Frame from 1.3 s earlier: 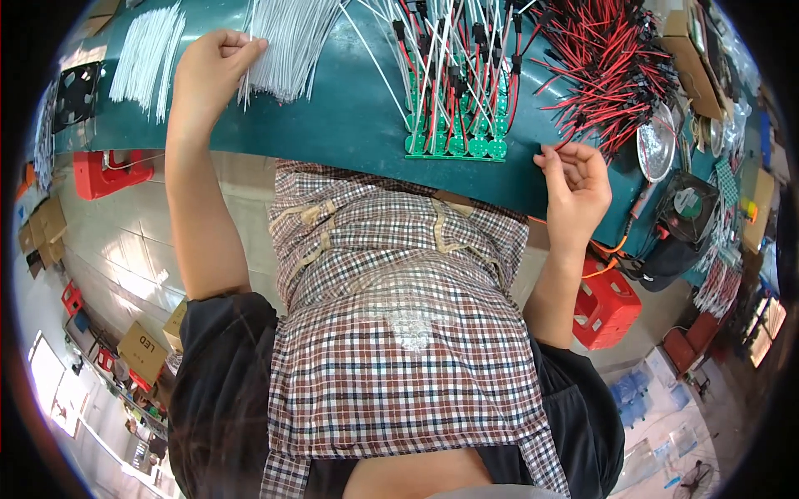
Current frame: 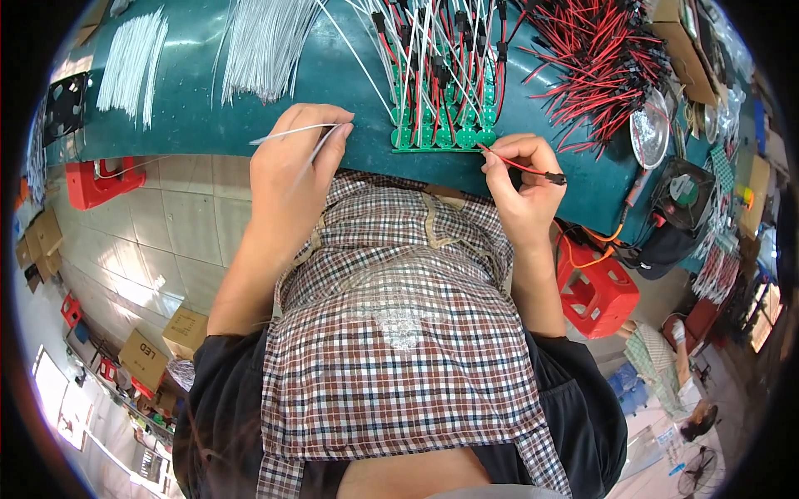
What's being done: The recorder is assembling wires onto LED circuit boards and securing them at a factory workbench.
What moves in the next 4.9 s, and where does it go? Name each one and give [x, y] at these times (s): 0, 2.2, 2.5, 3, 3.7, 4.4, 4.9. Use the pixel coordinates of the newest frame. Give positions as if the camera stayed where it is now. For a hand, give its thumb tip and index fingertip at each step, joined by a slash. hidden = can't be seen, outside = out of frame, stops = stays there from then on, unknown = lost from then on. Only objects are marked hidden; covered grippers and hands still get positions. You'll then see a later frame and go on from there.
red and black connector wire: [522, 167] [529, 163] [530, 163] [522, 161] [523, 154] [520, 146] [512, 137]
pair of white wires: [306, 137] [389, 184] [399, 155] [414, 89] [419, 106] hidden hidden
left hand: [344, 131]/[346, 120] [423, 156]/[425, 149] [437, 155]/[426, 151] [436, 143]/[427, 138] [310, 75]/[295, 72] [144, 72]/[136, 78] [156, 61]/[146, 68]
right hand: [487, 157]/[498, 154] [488, 153]/[499, 150] [488, 152]/[500, 152] [483, 154]/[494, 154] [485, 150]/[495, 151] [490, 148]/[501, 145] [485, 151]/[494, 138]

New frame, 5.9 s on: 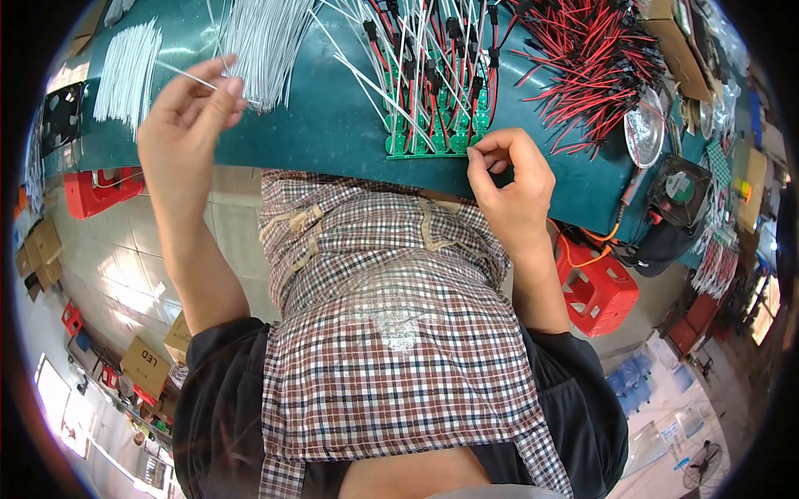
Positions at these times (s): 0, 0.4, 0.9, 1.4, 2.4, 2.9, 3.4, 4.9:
red and black connector wire: hidden hidden hidden [561, 121] [559, 133] [559, 134] [551, 128] [532, 154]
pair of white wires: [194, 77] [278, 138] [409, 167] [416, 174] [410, 126] [411, 123] [443, 106] hidden
left hand: [234, 82]/[233, 74] [329, 142]/[329, 130] [431, 164]/[435, 155] [429, 162]/[433, 155] [443, 154]/[436, 145] [440, 150]/[434, 141] [443, 145]/[434, 133] [173, 58]/[161, 67]
right hand: [473, 155]/[483, 149] [471, 151]/[478, 146] [539, 134]/[551, 130] [554, 124]/[571, 128] [557, 141]/[560, 141] [552, 147]/[556, 143] [538, 132]/[541, 123] [492, 151]/[498, 151]

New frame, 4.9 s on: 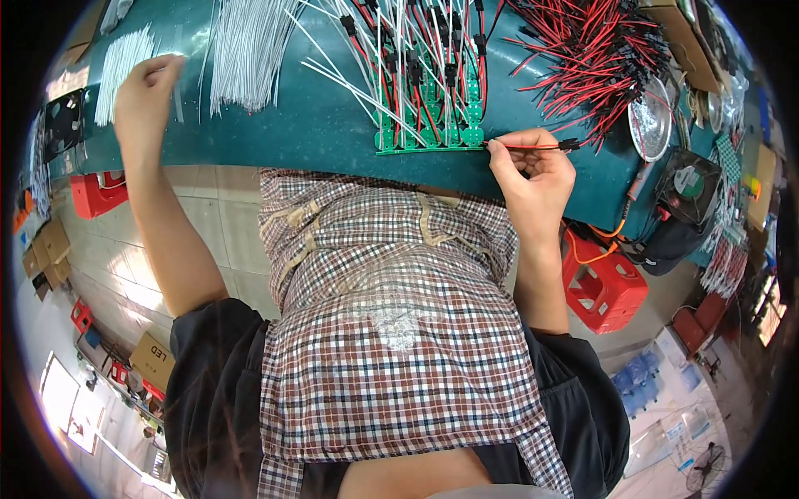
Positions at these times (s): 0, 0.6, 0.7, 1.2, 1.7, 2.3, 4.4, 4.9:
red and black connector wire: [534, 147] [513, 153] [509, 151] [484, 108] [490, 103] [483, 98] stops
pair of white wires: hidden [214, 75] [210, 81] [244, 105] [288, 138] [305, 155] [436, 167] [441, 171]
left hand: [173, 59]/[163, 69] [221, 59]/[213, 64] [213, 63]/[203, 67] [253, 94]/[257, 89] [298, 137]/[293, 126] [344, 151]/[343, 139] [451, 146]/[450, 143] [445, 147]/[451, 142]
right hand: [492, 144]/[499, 145] [491, 149]/[498, 141] [489, 149]/[495, 138] stops

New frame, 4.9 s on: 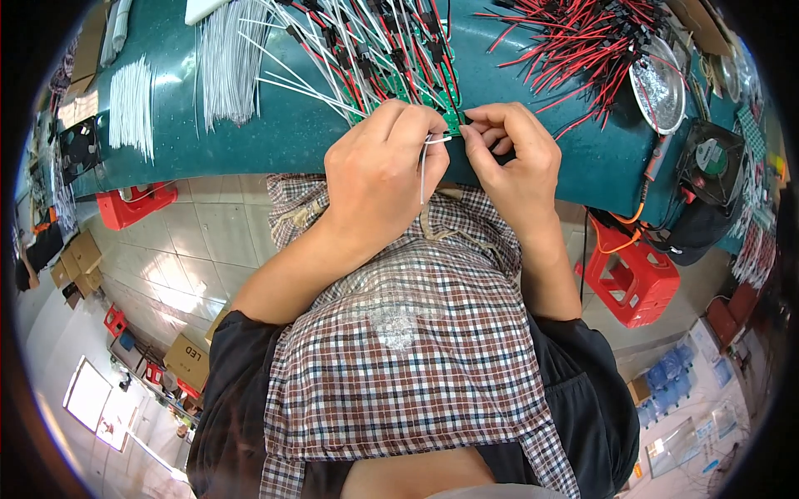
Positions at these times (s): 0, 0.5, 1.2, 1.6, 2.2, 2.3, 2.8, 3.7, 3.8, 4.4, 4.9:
white foam pad: [206, 6] [206, 6] [206, 6] [206, 6] outside outside [302, 32] [438, 83] [437, 82] [423, 70] [421, 71]
pair of white wires: [423, 162] [422, 173] [407, 92] [401, 72] hidden hidden hidden hidden hidden hidden hidden
left hand: [431, 137]/[433, 131] [434, 138]/[437, 129] [441, 134]/[431, 116] [438, 148]/[433, 133] outside outside [190, 112]/[164, 82] [337, 74]/[336, 53] [336, 73]/[336, 52] [455, 139]/[436, 63] [462, 152]/[470, 78]

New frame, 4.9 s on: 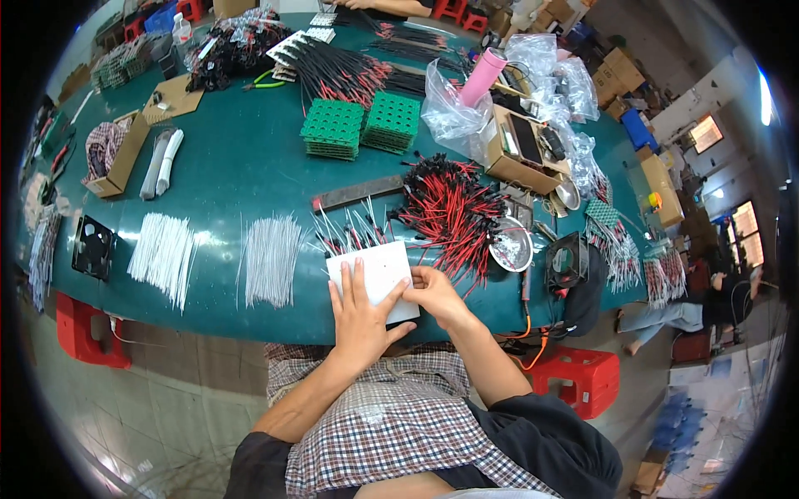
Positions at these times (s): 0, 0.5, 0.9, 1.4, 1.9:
green circuit board panel with wires: hidden hidden [379, 263] [349, 295] [350, 283]
white foam pad: [373, 283] [372, 278] [354, 258] [321, 294] [324, 278]
left hand: [407, 327]/[405, 282] [408, 327]/[402, 278] [391, 312]/[361, 253] [346, 341]/[346, 327] [357, 326]/[353, 308]
right hand: [397, 289]/[398, 275] [404, 300]/[402, 267] [388, 309]/[403, 235] [335, 310]/[351, 261] [337, 311]/[344, 264]

